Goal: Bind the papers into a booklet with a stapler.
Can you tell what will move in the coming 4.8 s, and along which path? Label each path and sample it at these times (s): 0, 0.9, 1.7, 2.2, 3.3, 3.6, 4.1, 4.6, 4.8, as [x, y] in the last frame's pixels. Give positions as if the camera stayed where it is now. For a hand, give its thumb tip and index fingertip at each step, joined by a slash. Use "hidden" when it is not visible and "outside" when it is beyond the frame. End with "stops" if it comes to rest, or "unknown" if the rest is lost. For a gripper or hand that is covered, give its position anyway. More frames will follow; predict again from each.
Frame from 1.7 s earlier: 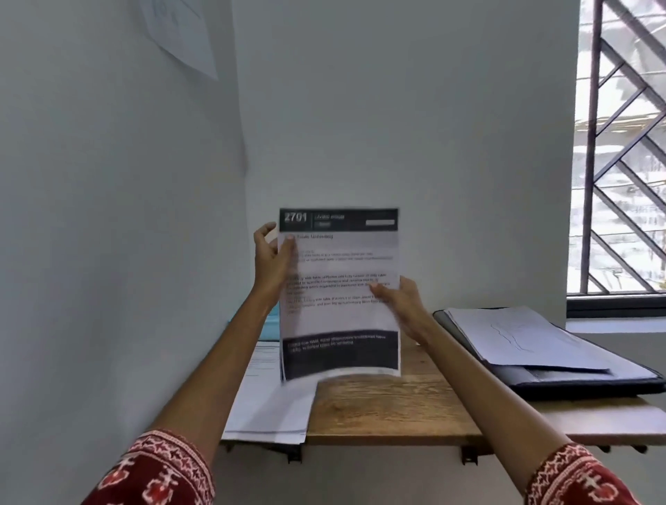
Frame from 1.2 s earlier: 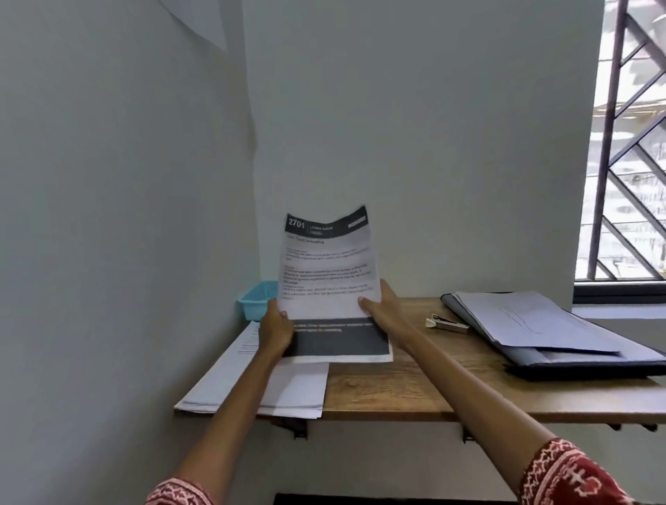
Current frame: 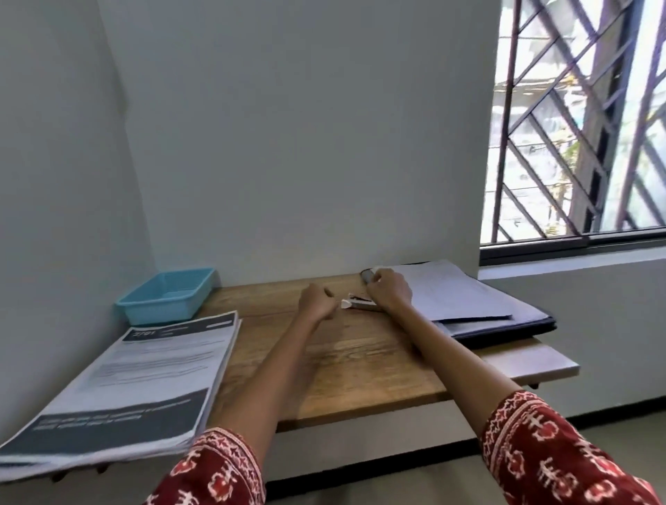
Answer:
sheets with human figure drawing: [442, 292] [423, 289] [337, 285] [312, 270] [312, 267] [280, 251] [320, 264] [310, 283] [319, 274]
left hand: [332, 304]/[336, 303] [381, 282]/[361, 263] [292, 281]/[294, 265] [278, 219]/[274, 213] [279, 257]/[275, 260] [255, 262]/[264, 271] [237, 285]/[231, 269] [261, 276]/[256, 273] [273, 282]/[265, 280]
right hand: [370, 281]/[371, 283] [438, 260]/[469, 241] [371, 268]/[377, 264] [340, 218]/[345, 219] [332, 271]/[341, 264] [353, 254]/[353, 266] [364, 271]/[368, 263] [356, 284]/[361, 281] [360, 290]/[370, 283]

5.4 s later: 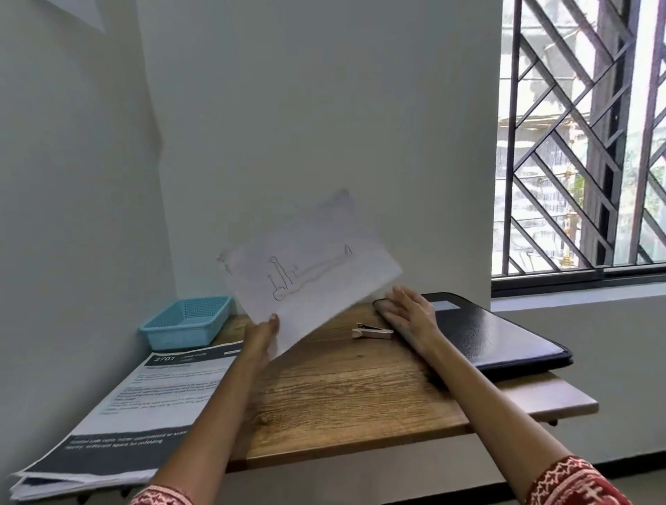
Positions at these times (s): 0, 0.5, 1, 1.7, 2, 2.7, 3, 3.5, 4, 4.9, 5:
sheets with human figure drawing: [310, 273] [342, 274] [309, 295] [350, 277] [356, 282] [338, 346] [333, 350] [330, 364] [325, 369] [320, 360] [317, 352]
left hand: [277, 319]/[270, 315] [287, 311]/[280, 299] [286, 299]/[275, 294] [316, 328]/[321, 327] [307, 335]/[309, 324] [265, 297]/[274, 302] [263, 302]/[272, 305] [257, 308]/[268, 306] [256, 330]/[260, 330] [247, 331]/[251, 326] [248, 330]/[249, 325]
right hand: [389, 288]/[390, 291] [355, 294]/[362, 280] [335, 314]/[339, 304] [341, 313]/[350, 308] [342, 307]/[355, 307] [361, 306]/[367, 302] [361, 315]/[360, 313] [355, 331]/[353, 326] [359, 352]/[368, 345] [313, 349]/[310, 305] [324, 332]/[326, 281]

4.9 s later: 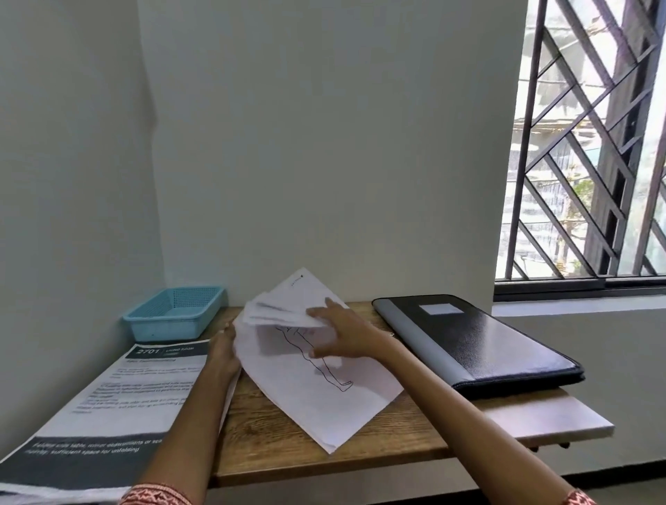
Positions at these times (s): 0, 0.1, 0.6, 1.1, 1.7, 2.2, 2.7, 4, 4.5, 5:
right hand: [309, 352]/[308, 303] [321, 333]/[327, 278] [335, 328]/[348, 290] [347, 313]/[344, 313] [330, 319]/[322, 316] [283, 333]/[279, 348] [340, 306]/[346, 287] [341, 308]/[339, 299] [281, 360]/[271, 365] [343, 268]/[335, 285]

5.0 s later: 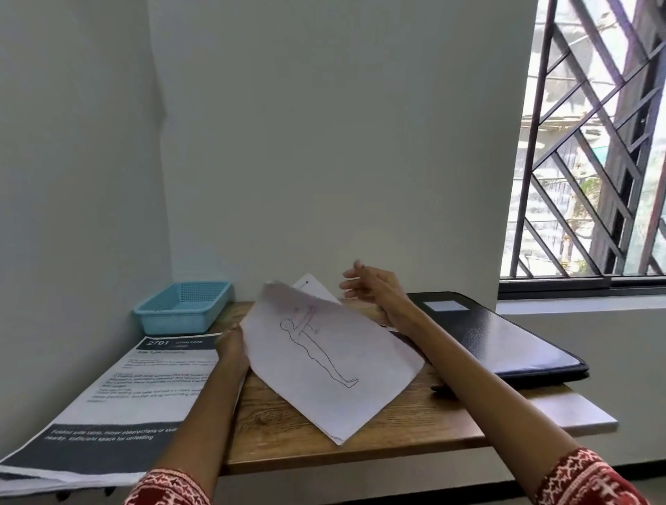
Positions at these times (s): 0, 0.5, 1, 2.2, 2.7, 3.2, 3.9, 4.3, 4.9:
sheets with human figure drawing: [325, 356] [315, 308] [316, 309] [296, 276] [267, 282] [270, 267] [277, 263] [272, 260] [256, 260]
small metal stapler: hidden hidden hidden [377, 327] [362, 326] [316, 327] [318, 321] [300, 341] [299, 343]
left hand: [244, 326]/[252, 325] [230, 286]/[235, 285] [229, 311]/[224, 303] [252, 295]/[242, 301] [248, 309]/[240, 311] [251, 299]/[239, 300] [257, 297]/[245, 298] [257, 296]/[248, 303] [253, 298]/[249, 307]
right hand: [352, 262]/[343, 278] [371, 288]/[405, 289] [357, 309]/[361, 299] [379, 274]/[378, 277] [355, 325]/[366, 325] [306, 307]/[302, 313] [309, 300]/[308, 302] [285, 320]/[284, 326] [281, 326]/[280, 328]

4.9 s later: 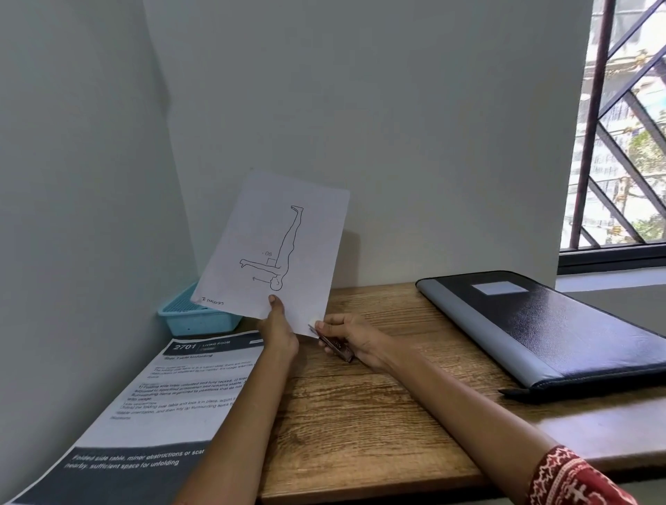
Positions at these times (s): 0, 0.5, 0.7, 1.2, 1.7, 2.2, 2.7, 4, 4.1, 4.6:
printed papers with dark 2701 header: [169, 408] [169, 408] [169, 408] [169, 408] [169, 408] [169, 408] [169, 408] [210, 402] [216, 399] [210, 403]
sheets with human figure drawing: [279, 252] [291, 260] [304, 304] [309, 306] [308, 310] [314, 312] [275, 279] [371, 388] [396, 399] [396, 399]
small metal stapler: [333, 343] [341, 336] [348, 338] [350, 338] [364, 330] [426, 321] hidden [426, 322] stops
left hand: [278, 294]/[276, 304] [320, 293]/[328, 300] [339, 314]/[342, 318] [341, 312]/[343, 319] [311, 302]/[329, 310] [336, 332]/[335, 323] [308, 272]/[302, 274] [177, 402]/[129, 384] [186, 403]/[135, 382] [149, 398]/[119, 397]
right hand: [312, 326]/[311, 328] [320, 318]/[319, 317] [329, 323]/[326, 316] [332, 323]/[328, 318] [359, 328]/[371, 332] [388, 308]/[390, 297] [395, 296]/[393, 288] [375, 342]/[373, 314] [325, 359]/[326, 341] [247, 391]/[269, 365]

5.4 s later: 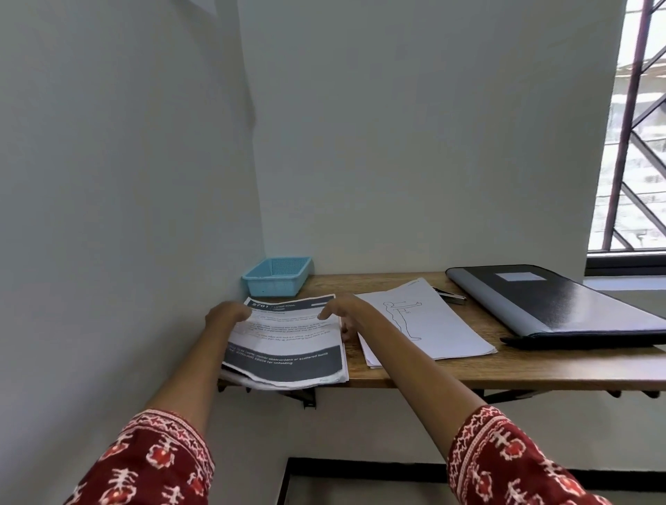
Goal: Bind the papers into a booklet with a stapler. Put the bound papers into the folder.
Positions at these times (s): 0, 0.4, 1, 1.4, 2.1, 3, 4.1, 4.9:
printed papers with dark 2701 header: [286, 338] [305, 262] [412, 319] [407, 314] [370, 258] [279, 334] [275, 315] [275, 315]
small metal stapler: [450, 297] [450, 297] [450, 297] [450, 297] [450, 297] [450, 297] [345, 279] hidden
left hand: [249, 311]/[229, 311] [274, 242]/[273, 243] [360, 309]/[357, 308] [364, 298]/[358, 303] [333, 269]/[332, 267] [233, 335]/[228, 331] [318, 290]/[318, 289] [350, 278]/[345, 271]
right hand: [322, 319]/[336, 304] [328, 276]/[334, 290] [440, 316]/[460, 302] [433, 304]/[430, 292] [399, 277]/[402, 264] [319, 326]/[323, 321] [343, 284]/[352, 284] [421, 268]/[421, 266]

